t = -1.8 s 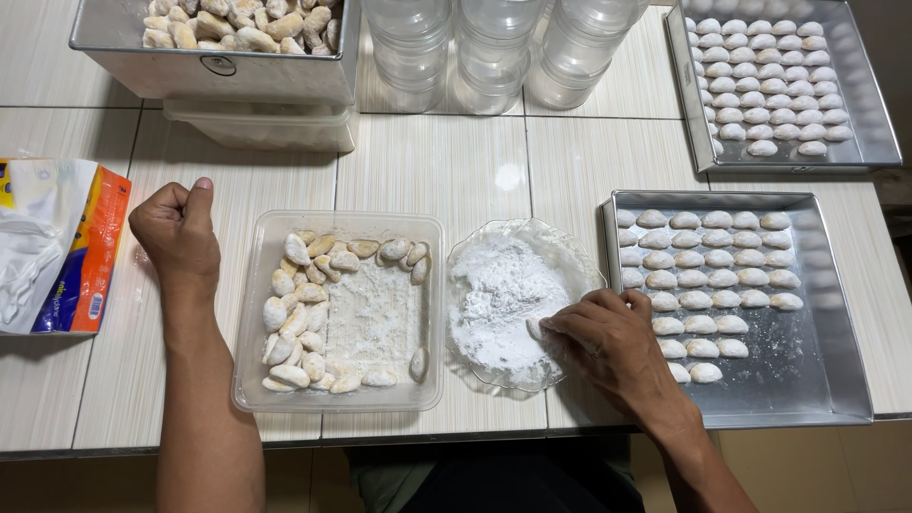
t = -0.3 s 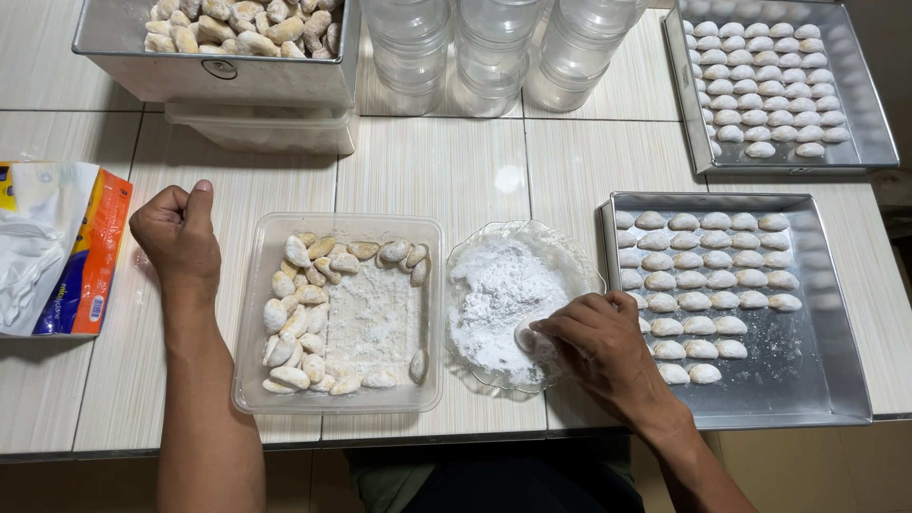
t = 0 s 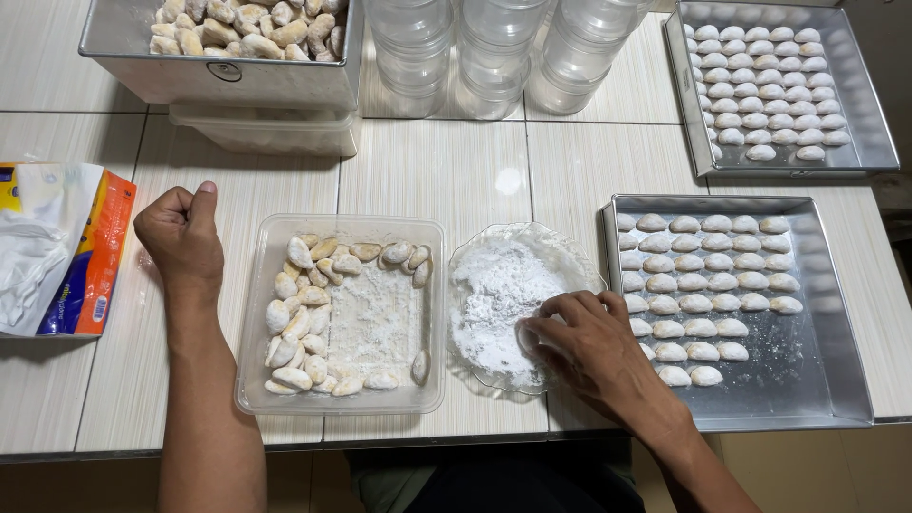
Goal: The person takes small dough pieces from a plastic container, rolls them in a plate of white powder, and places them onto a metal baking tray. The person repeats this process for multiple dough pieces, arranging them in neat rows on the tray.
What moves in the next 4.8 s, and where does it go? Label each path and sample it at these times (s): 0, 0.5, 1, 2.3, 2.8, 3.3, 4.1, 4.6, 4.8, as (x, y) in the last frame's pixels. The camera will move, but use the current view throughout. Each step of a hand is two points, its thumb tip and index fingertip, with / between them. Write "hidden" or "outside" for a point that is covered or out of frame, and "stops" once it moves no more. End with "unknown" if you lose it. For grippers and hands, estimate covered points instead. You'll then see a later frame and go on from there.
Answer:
small crescent dough piece: (526, 339) (530, 334) (542, 318) (768, 373) (746, 375) (729, 371) stops
right hand: (533, 346)/(529, 329) (546, 340)/(541, 332) (548, 331)/(543, 320) (768, 386)/(771, 363) (746, 385)/(750, 372) (765, 373)/(760, 361) (472, 319)/(468, 307) (397, 267)/(395, 265) (406, 260)/(400, 257)

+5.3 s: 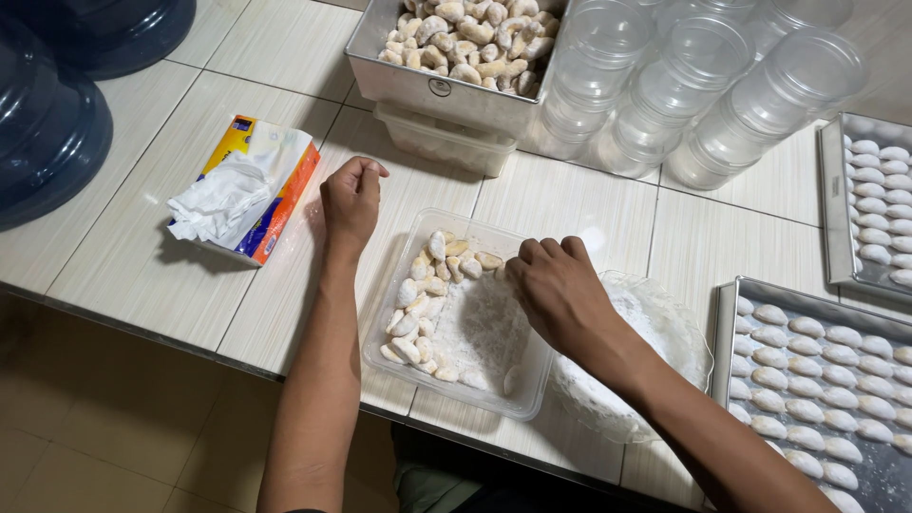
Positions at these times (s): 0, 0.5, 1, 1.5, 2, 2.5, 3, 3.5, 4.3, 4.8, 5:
small crescent dough piece: hidden (626, 359) (630, 394) (649, 366) (615, 391) (591, 389) (592, 390) (609, 394) (592, 380) (600, 384) (600, 384)
left hand: (373, 170)/(383, 181) (379, 163)/(362, 202) stops
right hand: (523, 294)/(521, 282) (634, 378)/(622, 363) (650, 405)/(629, 394) (659, 382)/(656, 372) (617, 394)/(619, 391) (598, 393)/(600, 391) (598, 394)/(599, 391) (616, 399)/(617, 394) (600, 386)/(597, 379) (614, 399)/(610, 388) (614, 406)/(609, 384)

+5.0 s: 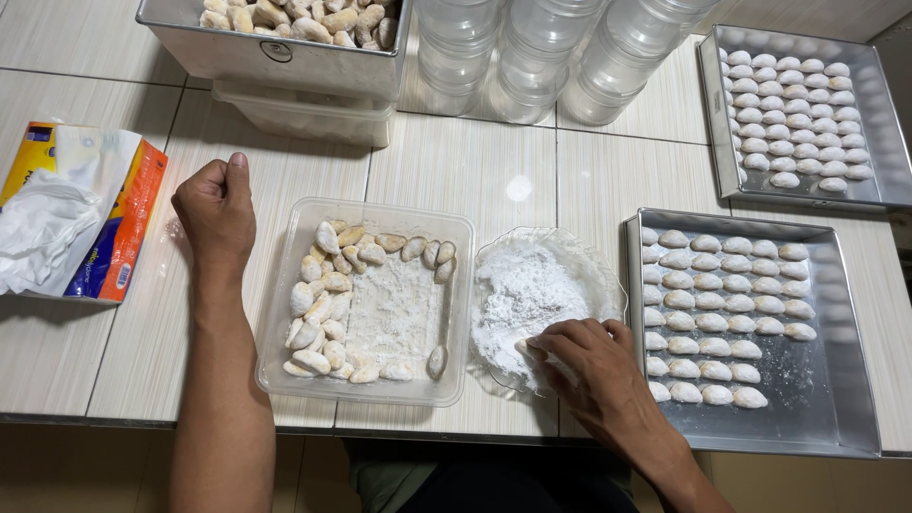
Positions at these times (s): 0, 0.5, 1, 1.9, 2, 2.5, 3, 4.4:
small crescent dough piece: (524, 346) (534, 341) (535, 340) (537, 344) (540, 343) stops
right hand: (540, 366)/(532, 345) (547, 348)/(545, 342) (536, 345)/(538, 340) (544, 352)/(542, 339) (551, 352)/(550, 339) (558, 350)/(557, 342) (575, 351)/(544, 339) (566, 353)/(554, 339)

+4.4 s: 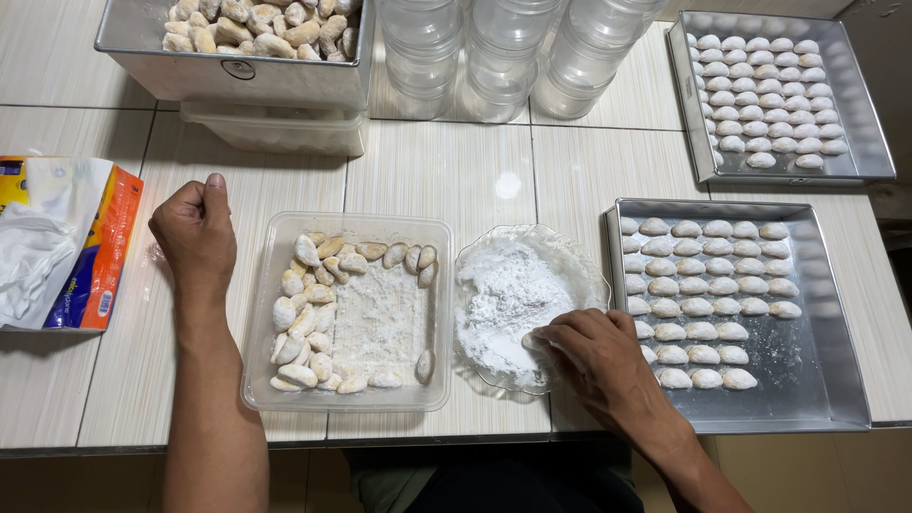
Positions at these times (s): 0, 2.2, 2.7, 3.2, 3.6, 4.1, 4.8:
small crescent dough piece: (530, 341) (791, 335) (765, 335) (766, 334) (759, 336) (748, 340) (748, 340)
right hand: (551, 350)/(539, 336) (790, 344)/(795, 329) (772, 351)/(767, 332) (769, 347)/(768, 326) (707, 332)/(700, 318) (510, 334)/(533, 346) (366, 288)/(356, 264)

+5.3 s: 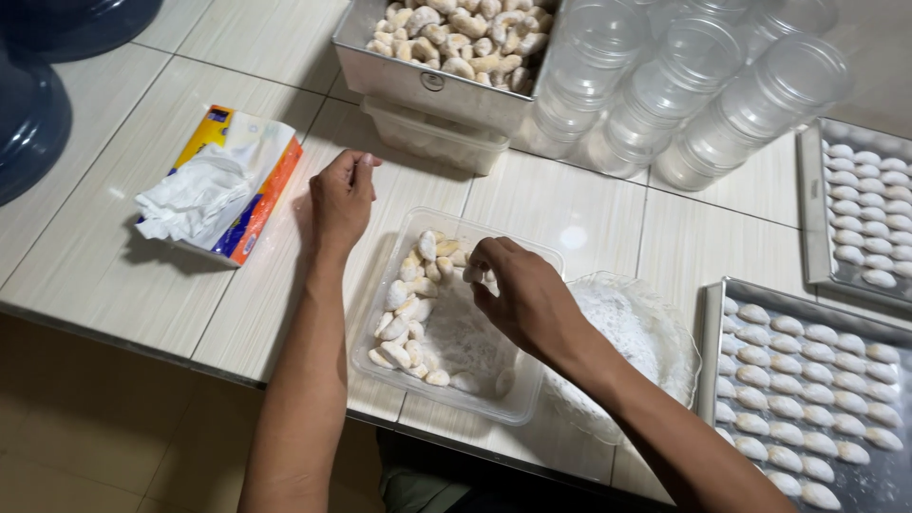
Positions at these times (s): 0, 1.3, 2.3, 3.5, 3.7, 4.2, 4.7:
small crescent dough piece: (473, 274) (626, 367) (615, 383) (595, 396) (597, 396) (599, 394) (605, 391)
right hand: (478, 289)/(473, 271) (629, 381)/(631, 369) (613, 395)/(620, 386) (605, 410)/(599, 396) (608, 413)/(601, 399) (632, 417)/(605, 392) (614, 407)/(610, 396)

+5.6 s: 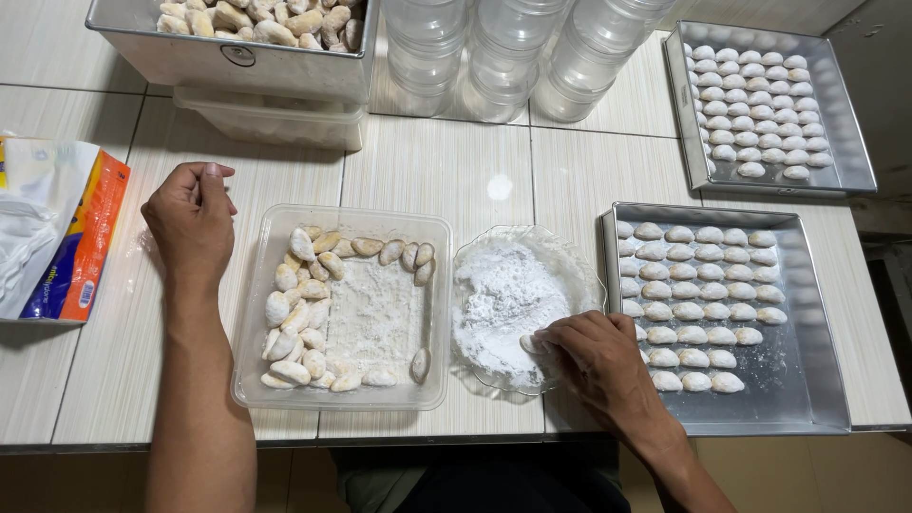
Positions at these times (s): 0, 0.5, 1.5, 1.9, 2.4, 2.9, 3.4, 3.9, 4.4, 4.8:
small crescent dough piece: (530, 343) (530, 342) (527, 357) (518, 366) (512, 346) (505, 341) (528, 343) (530, 342) (531, 335) (538, 319)
right hand: (548, 348)/(543, 340) (545, 347)/(544, 338) (542, 373)/(534, 357) (534, 376)/(528, 374) (516, 359)/(523, 353) (516, 358)/(504, 340) (535, 358)/(539, 346) (542, 347)/(542, 342) (539, 347)/(532, 332) (542, 333)/(538, 301)

